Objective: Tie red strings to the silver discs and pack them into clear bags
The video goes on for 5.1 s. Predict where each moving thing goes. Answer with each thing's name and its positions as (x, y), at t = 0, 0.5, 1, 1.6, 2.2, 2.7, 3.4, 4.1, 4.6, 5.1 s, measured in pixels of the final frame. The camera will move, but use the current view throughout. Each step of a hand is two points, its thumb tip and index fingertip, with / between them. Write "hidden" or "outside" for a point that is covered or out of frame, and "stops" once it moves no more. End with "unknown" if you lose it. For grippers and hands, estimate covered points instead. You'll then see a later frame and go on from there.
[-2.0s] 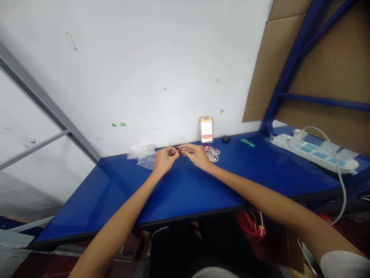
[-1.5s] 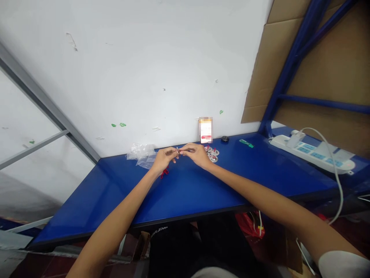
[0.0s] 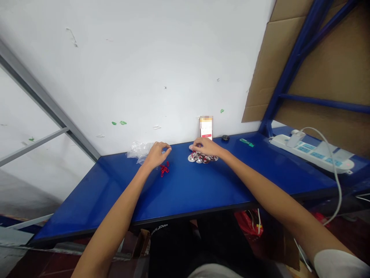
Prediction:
silver disc: hidden hidden (188, 140) (183, 149) (183, 146) (181, 148) (189, 154) stops
red string: hidden (167, 163) (168, 162) (175, 153) (180, 149) (179, 150) (185, 152) hidden hidden hidden
left hand: (171, 149)/(172, 150) (167, 159)/(166, 161) (169, 164)/(171, 162) (176, 151)/(173, 151) (179, 150)/(180, 150) (179, 149)/(180, 150) (185, 154)/(186, 153) (167, 152)/(168, 154) (161, 166)/(165, 167) (161, 168)/(164, 167)
right hand: (193, 148)/(194, 150) (192, 150)/(193, 152) (192, 140)/(189, 139) (185, 150)/(184, 150) (182, 148)/(181, 144) (181, 149)/(179, 146) (187, 148)/(186, 150) (194, 146)/(191, 147) (193, 150)/(193, 152) (195, 147)/(195, 148)

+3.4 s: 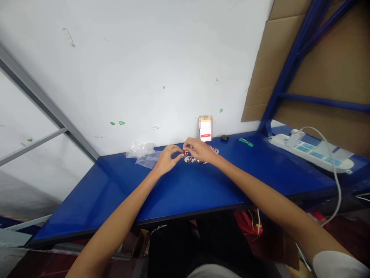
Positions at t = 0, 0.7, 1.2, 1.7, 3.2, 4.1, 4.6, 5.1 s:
silver disc: hidden hidden (191, 148) (192, 148) (187, 147) (181, 149) (179, 153) (180, 150)
red string: hidden hidden hidden (163, 166) (162, 167) (171, 151) (175, 150) (179, 151)
left hand: (184, 154)/(185, 153) (166, 152)/(167, 154) (160, 166)/(164, 167) (160, 168)/(163, 167) (160, 169)/(162, 168) (173, 149)/(172, 149) (178, 151)/(175, 150) (177, 151)/(179, 152)
right hand: (185, 148)/(185, 150) (193, 146)/(190, 147) (192, 150)/(193, 152) (194, 147)/(194, 148) (192, 146)/(190, 145) (186, 152)/(183, 150) (181, 153)/(181, 151) (181, 151)/(184, 148)

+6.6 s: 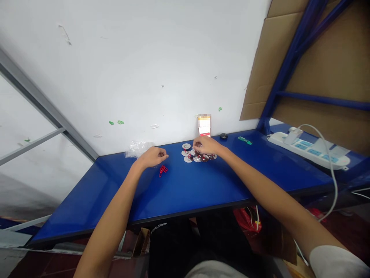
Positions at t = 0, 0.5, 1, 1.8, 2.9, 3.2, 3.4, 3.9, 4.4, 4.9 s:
silver disc: hidden hidden (190, 143) (187, 140) (178, 148) (177, 146) (177, 146) (176, 145) (176, 148) (181, 149)
red string: hidden hidden hidden (167, 164) (173, 149) (175, 147) (175, 147) (175, 145) (174, 151) (180, 148)
left hand: (168, 156)/(166, 159) (165, 170)/(163, 168) (168, 170)/(169, 167) (171, 168)/(174, 166) (175, 150)/(176, 149) (175, 148)/(176, 148) (175, 148)/(176, 148) (176, 148)/(176, 147) (176, 151)/(177, 151) (179, 149)/(179, 148)

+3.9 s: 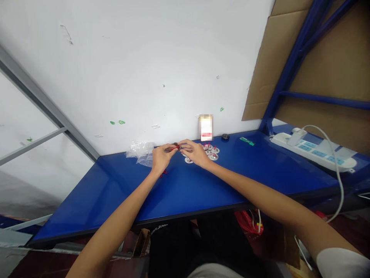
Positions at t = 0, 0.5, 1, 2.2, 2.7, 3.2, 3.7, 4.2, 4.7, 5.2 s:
silver disc: (177, 146) (177, 149) (182, 149) (188, 148) hidden hidden hidden hidden hidden hidden
silver disc: hidden hidden hidden hidden hidden (190, 142) (182, 145) (181, 147) (182, 149) (181, 151)
red string: hidden hidden hidden hidden (164, 167) (170, 158) (174, 152) (174, 148) (174, 148) (176, 150)
left hand: (177, 148)/(177, 148) (177, 151)/(178, 152) (180, 150)/(180, 148) (169, 171)/(161, 169) (167, 170)/(165, 169) (172, 158)/(170, 157) (175, 149)/(177, 147) (176, 148)/(176, 146) (176, 147)/(175, 146) (179, 151)/(179, 149)
right hand: (181, 151)/(178, 145) (181, 151)/(177, 148) (184, 147)/(182, 148) (191, 148)/(187, 148) (191, 149)/(189, 150) (189, 143)/(187, 143) (186, 148)/(182, 146) (184, 150)/(181, 147) (185, 148)/(182, 148) (183, 151)/(184, 150)

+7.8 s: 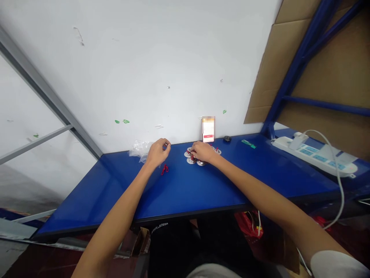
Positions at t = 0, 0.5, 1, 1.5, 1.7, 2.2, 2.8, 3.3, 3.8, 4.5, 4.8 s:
silver disc: hidden (192, 148) (188, 142) (182, 149) (181, 149) (181, 149) (183, 150) (183, 150) (183, 150) (187, 154) (194, 153)
red string: hidden (166, 164) (169, 164) (177, 150) (178, 151) (179, 150) (182, 150) (183, 151) (183, 150) (186, 153) (193, 149)
left hand: (170, 145)/(171, 147) (166, 163)/(166, 164) (171, 168)/(172, 168) (178, 150)/(178, 150) (179, 151)/(180, 151) (180, 151)/(180, 150) (184, 150)/(183, 150) (183, 151)/(183, 151) (183, 150)/(182, 150) (187, 155)/(187, 151) (183, 151)/(184, 149)
right hand: (191, 152)/(191, 154) (192, 147)/(191, 149) (190, 143)/(190, 143) (185, 154)/(181, 149) (183, 155)/(179, 151) (185, 155)/(179, 146) (184, 150)/(182, 148) (186, 150)/(183, 150) (186, 151)/(181, 150) (189, 152)/(188, 153) (195, 148)/(194, 150)

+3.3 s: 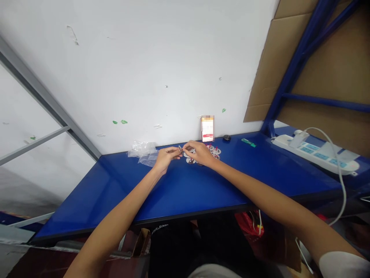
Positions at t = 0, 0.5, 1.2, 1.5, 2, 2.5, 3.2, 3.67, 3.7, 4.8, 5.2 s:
silver disc: (182, 150) (182, 150) (186, 154) (193, 152) hidden hidden hidden hidden hidden hidden hidden
silver disc: hidden hidden hidden hidden hidden (191, 150) (191, 145) (182, 148) (182, 148) (182, 150) (182, 153)
red string: (182, 151) (182, 150) (185, 153) (192, 149) hidden hidden hidden hidden hidden hidden hidden
red string: hidden hidden hidden hidden (163, 169) (164, 167) (168, 165) (174, 149) (176, 149) (181, 152) (181, 153)
left hand: (182, 151)/(182, 151) (182, 150)/(181, 150) (186, 155)/(186, 151) (182, 151)/(183, 149) (167, 161)/(159, 166) (166, 170)/(164, 169) (169, 168)/(167, 167) (177, 150)/(177, 148) (177, 150)/(178, 149) (182, 150)/(181, 152) (183, 153)/(182, 154)
right hand: (185, 150)/(182, 150) (185, 151)/(180, 150) (188, 152)/(187, 153) (194, 148)/(193, 149) (192, 148)/(191, 148) (191, 151)/(192, 152) (190, 145)/(190, 146) (187, 151)/(183, 149) (187, 151)/(183, 149) (184, 152)/(179, 148) (184, 153)/(180, 151)

